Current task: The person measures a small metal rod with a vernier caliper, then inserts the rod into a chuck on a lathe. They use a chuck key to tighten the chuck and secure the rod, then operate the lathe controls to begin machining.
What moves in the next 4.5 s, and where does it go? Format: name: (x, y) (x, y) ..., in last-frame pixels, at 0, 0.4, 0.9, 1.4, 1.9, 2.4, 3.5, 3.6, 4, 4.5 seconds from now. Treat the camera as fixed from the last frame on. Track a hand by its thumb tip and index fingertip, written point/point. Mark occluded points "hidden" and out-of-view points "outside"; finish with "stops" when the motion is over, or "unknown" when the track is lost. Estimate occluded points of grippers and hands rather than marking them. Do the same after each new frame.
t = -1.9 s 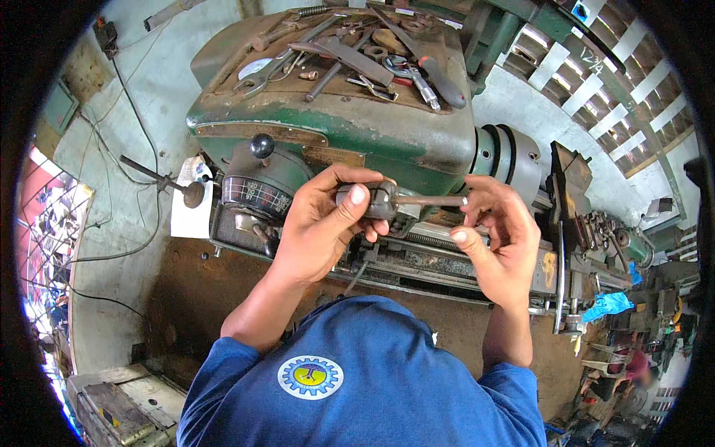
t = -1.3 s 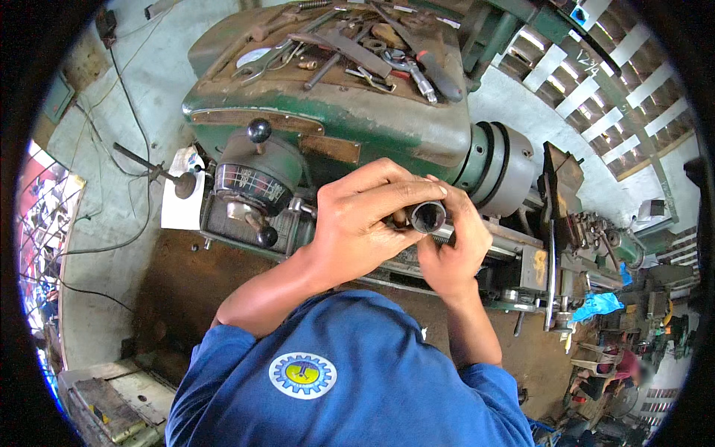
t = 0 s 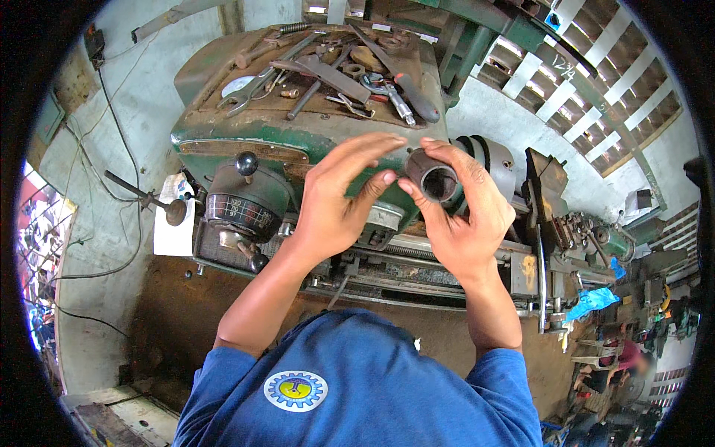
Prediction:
dark cylindrical socket workpiece with thin stem: (431, 175) (418, 204) (477, 122) (477, 155) (501, 192) (443, 178) (474, 197) (480, 197) (492, 192) (494, 191)
small shiny steel rod: (344, 102) (344, 102) (344, 102) (363, 121) (382, 140) (399, 160) (429, 144) (434, 143) (449, 144) (462, 145)
small steel rod with dull tip: (334, 99) (334, 99) (334, 99) hidden hidden hidden (418, 103) (428, 107) (450, 107) (465, 119)
left hand: (388, 175)/(394, 147) (385, 195)/(394, 178) (377, 148)/(379, 128) (330, 102)/(332, 91) (327, 96)/(316, 94) (397, 150)/(388, 143) (420, 125)/(422, 115) (428, 131)/(424, 121) (448, 136)/(439, 125) (462, 151)/(449, 134)
right hand: (409, 183)/(434, 149) (391, 216)/(416, 176) (450, 134)/(474, 113) (458, 163)/(477, 140) (486, 198)/(502, 174) (412, 170)/(410, 170) (432, 173)/(428, 168) (438, 172)/(432, 167) (457, 169)/(445, 165) (456, 178)/(459, 173)

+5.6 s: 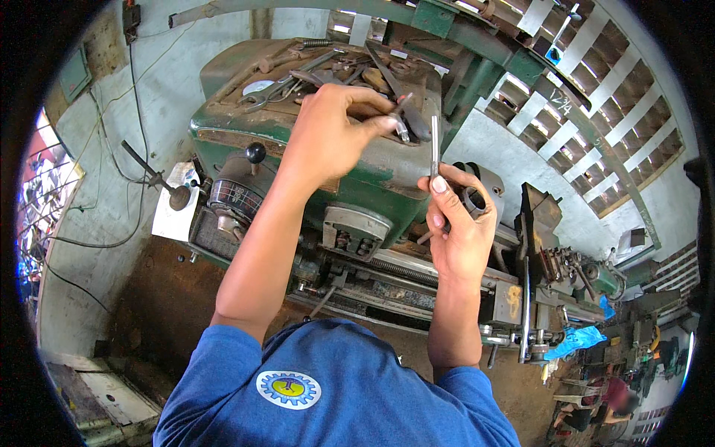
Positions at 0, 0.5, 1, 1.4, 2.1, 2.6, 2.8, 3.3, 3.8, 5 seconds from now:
dark cylindrical socket workpiece with thin stem: (470, 203) (475, 209) (470, 208) (468, 179) (465, 176) (458, 143) (450, 127) (459, 123) (440, 137) (435, 133)
small shiny steel rod: (435, 148) (445, 155) (413, 188) (434, 212) (433, 212) (403, 177) (390, 175) (391, 164) (415, 172) (410, 178)
small steel rod with dull tip: (401, 108) (373, 113) (349, 118) stops
left hand: (391, 127)/(389, 118) (369, 113)/(375, 99) (412, 182)/(418, 184) (418, 229)/(430, 217) (420, 236)/(429, 216) (402, 196)/(402, 183) (385, 193)/(385, 180) (388, 183)/(389, 168) (408, 199)/(408, 177) (398, 199)/(406, 182)
right hand: (436, 181)/(435, 167) (448, 186)/(446, 175) (500, 169)/(465, 173) (507, 138)/(462, 141) (509, 134)/(470, 146) (482, 111)/(466, 116) (439, 106)/(445, 106) (465, 98)/(458, 102) (459, 99)/(433, 109) (459, 94)/(434, 102)

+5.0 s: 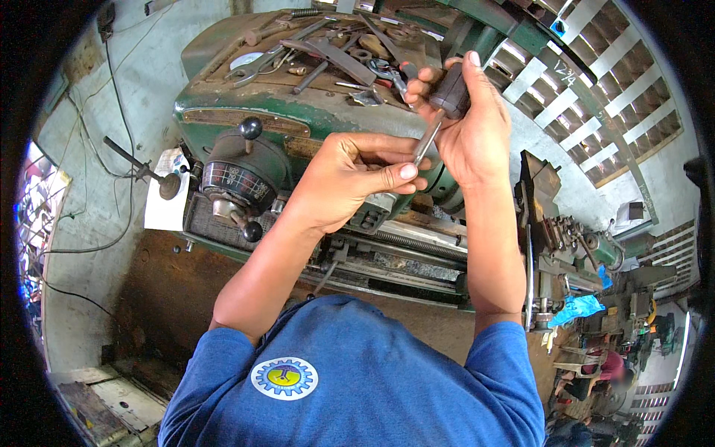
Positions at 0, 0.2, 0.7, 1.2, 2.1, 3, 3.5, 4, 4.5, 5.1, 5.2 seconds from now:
dark cylindrical socket workpiece with thin stem: (450, 96) (449, 91) (437, 92) (449, 88) (429, 98) (428, 99) (444, 93) (435, 105) (432, 105) (422, 116) (433, 137)
small shiny steel rod: (426, 143) (423, 141) (415, 138) (383, 144) (408, 138) (408, 146) (390, 138) (414, 142) (410, 146) hidden hidden
left hand: (415, 165)/(420, 147) (409, 166)/(420, 148) (403, 168)/(413, 152) (376, 164)/(377, 148) (392, 163)/(401, 145) (388, 169)/(402, 153) (377, 160)/(383, 143) (395, 166)/(404, 150) (390, 168)/(404, 152) (378, 153)/(385, 157) (388, 144)/(390, 134)
right hand: (477, 56)/(448, 63) (477, 55)/(448, 61) (457, 59)/(431, 64) (433, 78)/(442, 74) (447, 69)/(423, 68) (436, 77)/(421, 69) (430, 82)/(439, 79) (449, 75)/(428, 70) (441, 76)/(422, 71) (405, 112)/(405, 104) (423, 118)/(428, 115)

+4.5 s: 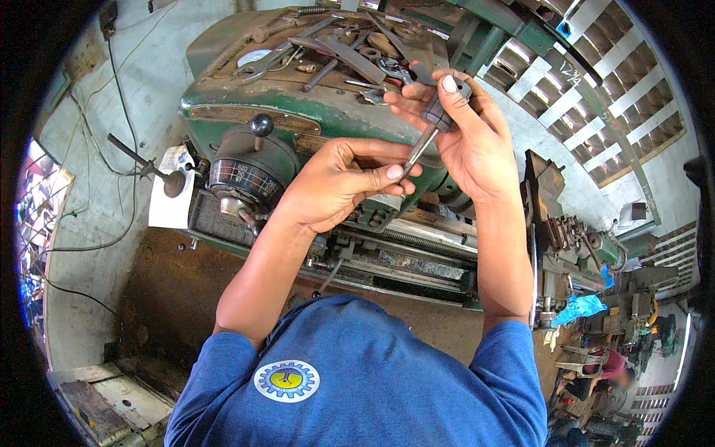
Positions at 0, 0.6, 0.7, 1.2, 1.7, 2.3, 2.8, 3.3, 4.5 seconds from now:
dark cylindrical socket workpiece with thin stem: (442, 110) (432, 121) (443, 142) (543, 264) (567, 277) (541, 242) (532, 237) (530, 236) (539, 247)
small shiny steel rod: (420, 150) hidden hidden hidden (484, 269) (493, 228) (483, 229) (498, 231) (511, 235)
left hand: (401, 172)/(414, 156) (388, 156)/(394, 161) (398, 148)/(398, 138) (506, 249)/(507, 254) (489, 282)/(493, 279) (490, 242)/(491, 236) (480, 256)/(499, 230) (493, 256)/(502, 231) (508, 216)/(522, 222)
right hand: (452, 81)/(433, 75) (417, 116)/(416, 108) (434, 122)/(438, 119) (552, 243)/(548, 246) (595, 290)/(578, 263) (566, 265)/(557, 224) (561, 256)/(548, 218) (558, 247)/(544, 224) (568, 261)/(554, 238)

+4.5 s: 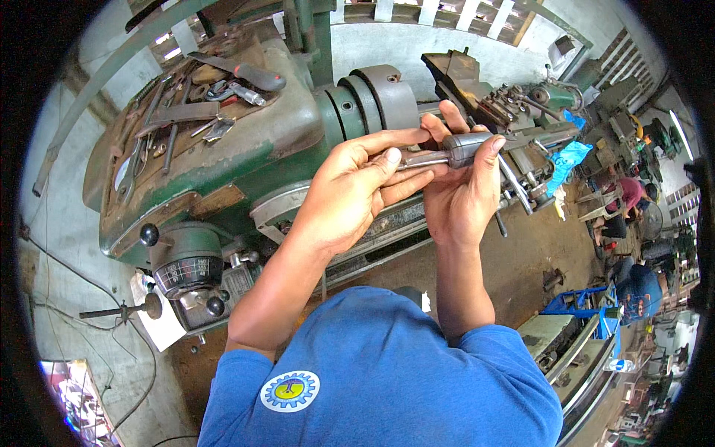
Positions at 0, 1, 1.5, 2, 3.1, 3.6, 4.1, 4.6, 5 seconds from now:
dark cylindrical socket workpiece with thin stem: (464, 150) (450, 143) (420, 138) (327, 150) (409, 228) (420, 220) (428, 115) (402, 112) (396, 120)
small shiny steel rod: (420, 160) (410, 153) (369, 172) (186, 136) hidden hidden hidden hidden hidden
left hand: (400, 145)/(426, 138) (388, 142)/(416, 136) (352, 167)/(371, 154) (184, 143)/(181, 124) (183, 130)/(169, 125) (188, 132)/(182, 126) (162, 140)/(156, 145) (145, 156)/(146, 163) (149, 155)/(149, 162)
right hand: (505, 144)/(474, 130) (487, 133)/(463, 119) (450, 113)/(426, 116) (320, 165)/(323, 120) (418, 220)/(411, 226) (423, 211)/(419, 213) (433, 112)/(434, 112) (399, 112)/(397, 109) (394, 112)/(389, 112)

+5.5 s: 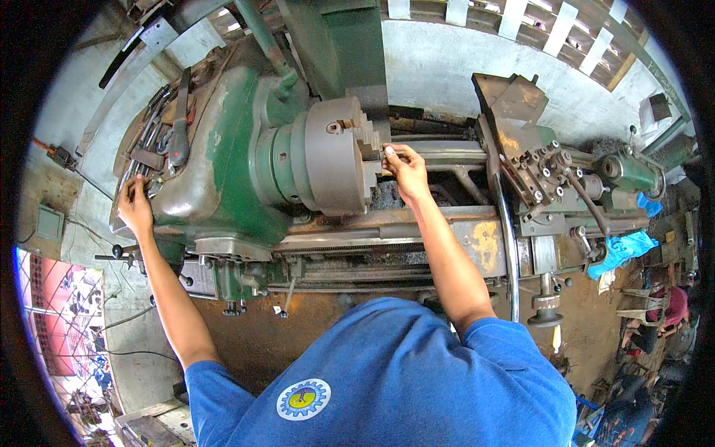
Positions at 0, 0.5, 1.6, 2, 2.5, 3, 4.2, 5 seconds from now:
dark cylindrical socket workpiece with thin stem: (389, 159) (388, 157) (386, 153) (383, 155) (400, 154) (404, 157) (398, 158) (386, 155)
T-handle chuck key: (124, 157) (124, 157) (124, 157) (124, 157) (124, 157) (135, 144) (88, 129) (299, 82)
left hand: (138, 177)/(139, 176) (139, 175)/(139, 175) (140, 174)/(139, 175) (140, 173)/(139, 174) (138, 172)/(137, 171) (150, 135)/(149, 130) (88, 122)/(87, 130) (315, 82)/(300, 88)
right hand: (386, 150)/(383, 146) (382, 155)/(384, 147) (383, 157)/(387, 146) (383, 158)/(385, 146) (392, 155)/(395, 144) (395, 155)/(399, 148) (392, 154)/(398, 148) (380, 157)/(387, 152)

